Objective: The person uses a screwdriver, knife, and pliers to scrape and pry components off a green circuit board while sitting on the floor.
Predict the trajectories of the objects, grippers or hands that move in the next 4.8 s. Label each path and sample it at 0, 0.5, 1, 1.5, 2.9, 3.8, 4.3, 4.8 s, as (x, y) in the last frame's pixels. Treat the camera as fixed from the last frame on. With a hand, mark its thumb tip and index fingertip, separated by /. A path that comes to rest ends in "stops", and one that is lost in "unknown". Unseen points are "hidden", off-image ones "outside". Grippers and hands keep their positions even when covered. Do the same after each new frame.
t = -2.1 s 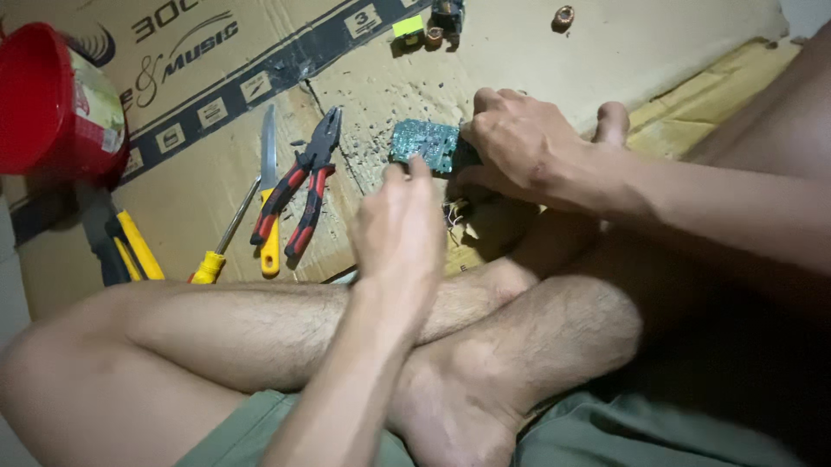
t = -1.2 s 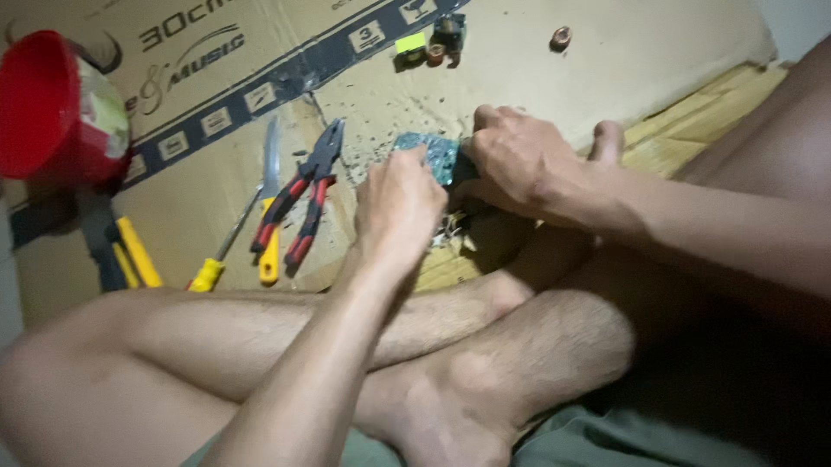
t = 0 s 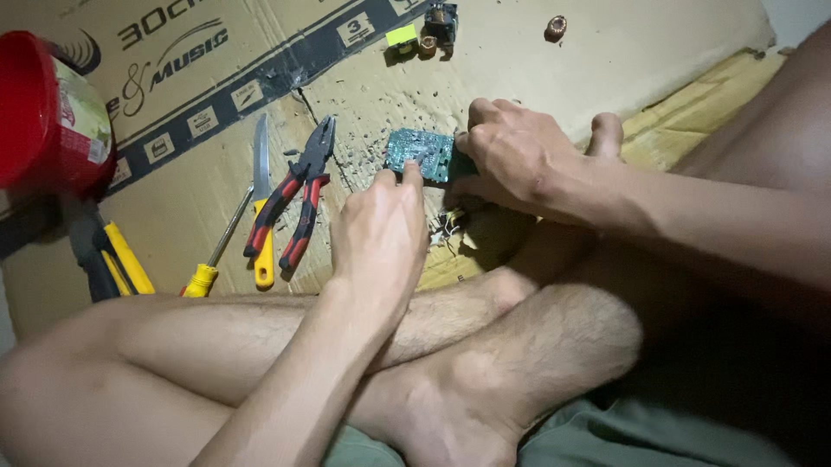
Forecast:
green circuit board: (445, 158) (441, 156) (441, 154) (444, 155) (440, 128) (398, 139) (407, 135) (410, 140)
small metal scraping blade: (418, 161) (413, 160) (419, 157) (416, 151) (366, 208) (400, 200) (361, 191) (379, 196)
red and black pliers: (300, 185) (300, 185) (300, 185) (300, 185) (300, 185) (300, 185) (300, 185) (252, 178)
yellow-handled knife: (262, 200) (262, 200) (262, 200) (262, 200) (262, 200) (262, 200) (262, 200) (226, 211)
left hand: (397, 209)/(407, 175) (404, 218)/(412, 179) (409, 214)/(411, 176) (411, 208)/(406, 167) (370, 230)/(372, 206) (395, 241)/(398, 208) (353, 231)/(357, 215) (279, 231)/(289, 217)
right hand: (458, 191)/(471, 168) (461, 194)/(472, 164) (463, 177)/(470, 166) (462, 192)/(470, 163) (440, 163)/(479, 151) (420, 185)/(451, 185) (431, 175)/(456, 175) (431, 182)/(455, 184)

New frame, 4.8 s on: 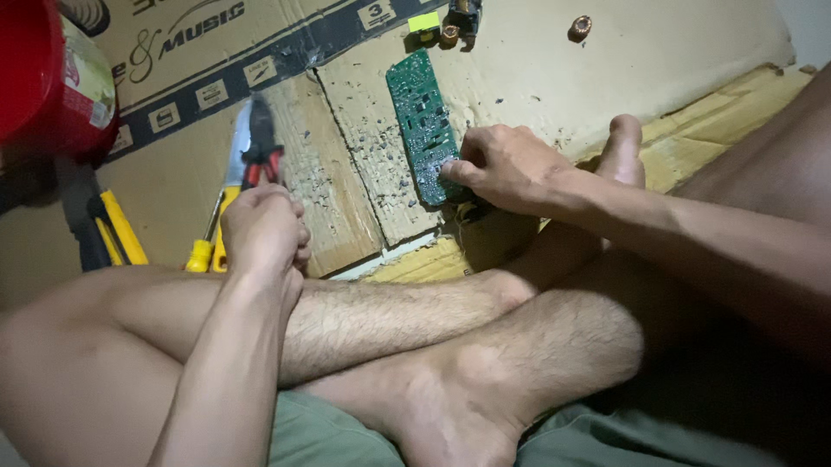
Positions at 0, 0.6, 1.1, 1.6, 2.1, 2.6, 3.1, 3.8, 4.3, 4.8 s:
small metal scraping blade: (391, 181) (418, 190) (410, 192) (420, 194) (425, 187) (423, 185) (426, 186) (427, 171) (420, 199) (422, 195)
left hand: (285, 210)/(296, 198) (406, 221)/(415, 193) (399, 224)/(405, 202) (411, 246)/(414, 203) (409, 227)/(420, 200) (416, 243)/(414, 192) (428, 230)/(432, 203) (422, 208)/(424, 193) (407, 244)/(417, 210) (412, 233)/(421, 202)
right hand: (444, 171)/(467, 176) (443, 186)/(466, 183) (422, 191)/(467, 179) (431, 197)/(470, 183) (433, 201)/(472, 182) (439, 197)/(478, 185) (436, 193)/(479, 179) (442, 193)/(473, 181) (452, 142)/(473, 159) (436, 137)/(466, 162)

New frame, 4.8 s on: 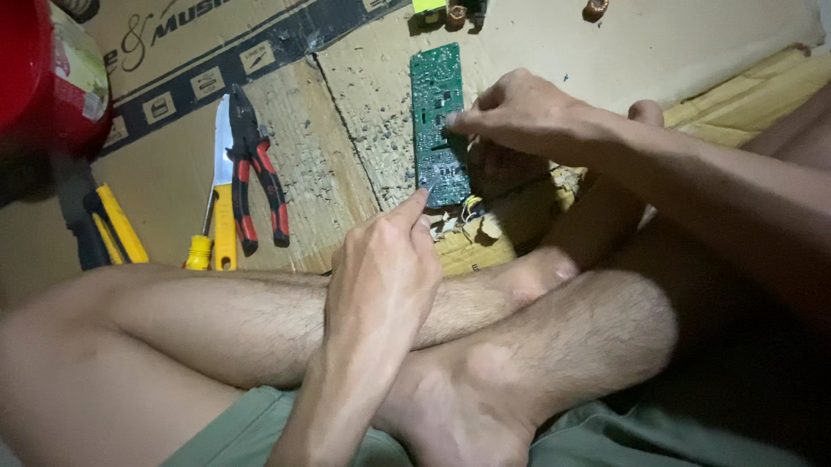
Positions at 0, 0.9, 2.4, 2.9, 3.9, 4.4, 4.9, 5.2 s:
small metal scraping blade: (428, 191) (430, 192) (430, 198) (432, 192) (416, 189) (429, 191) (411, 190) (387, 190)
left hand: (419, 231)/(427, 198) (415, 240)/(426, 197) (424, 230)/(425, 204) (422, 239)/(434, 208) (413, 226)/(414, 205) (427, 240)/(428, 205) (408, 228)/(405, 195) (379, 215)/(382, 189)

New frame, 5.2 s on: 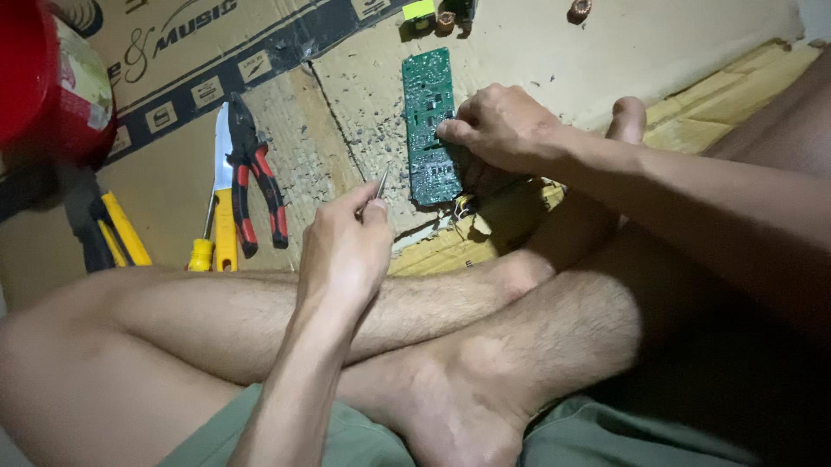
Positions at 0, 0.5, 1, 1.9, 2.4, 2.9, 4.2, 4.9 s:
small metal scraping blade: (380, 188) (412, 190) (411, 187) (410, 193) (405, 186) (406, 177) (402, 183) (411, 185)
left hand: (373, 212)/(376, 188) (403, 235)/(405, 203) (401, 249)/(404, 207) (400, 255)/(410, 215) (405, 238)/(403, 206) (413, 246)/(403, 195) (399, 216)/(404, 195) (403, 234)/(408, 204)

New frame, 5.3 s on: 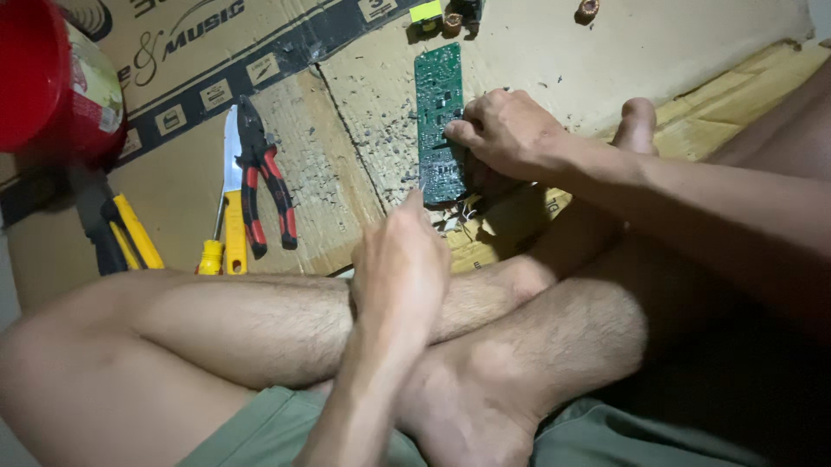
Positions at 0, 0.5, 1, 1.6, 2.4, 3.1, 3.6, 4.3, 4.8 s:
small metal scraping blade: (419, 188) (422, 182) (419, 197) (429, 197) (447, 180) (443, 183) (449, 186) stops
left hand: (418, 240)/(421, 208) (420, 230)/(424, 206) (409, 230)/(412, 208) (429, 228)/(418, 208) (440, 229)/(444, 224) (442, 227)/(446, 196) (449, 217)/(443, 189) (454, 249)/(443, 186) (445, 225)/(447, 192)

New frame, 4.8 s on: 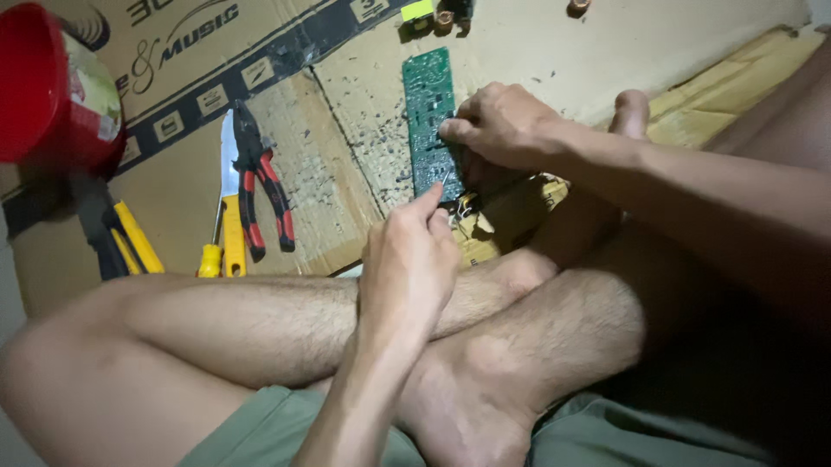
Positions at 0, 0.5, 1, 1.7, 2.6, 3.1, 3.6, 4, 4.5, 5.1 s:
green circuit board: (431, 127) (433, 125) (449, 127) (456, 152) (451, 152) stops
small metal scraping blade: (443, 185) (445, 181) (422, 196) (424, 191) (409, 189) (413, 183) (420, 185) (418, 186) (416, 181) (423, 188)
left hand: (436, 223)/(438, 190) (445, 209)/(436, 181) (423, 224)/(417, 191) (421, 232)/(419, 198) (409, 213)/(403, 187) (424, 244)/(409, 192) (414, 233)/(409, 194) (414, 241)/(409, 200) (412, 231)/(409, 190) (422, 255)/(416, 192)
right hand: (442, 132)/(467, 153) (441, 131)/(477, 153) (468, 114)/(464, 85) (448, 200)/(447, 143) (437, 201)/(451, 139) (437, 200)/(453, 141) (437, 201)/(453, 142) (438, 202)/(451, 136) (434, 202)/(451, 138) (442, 198)/(450, 139)

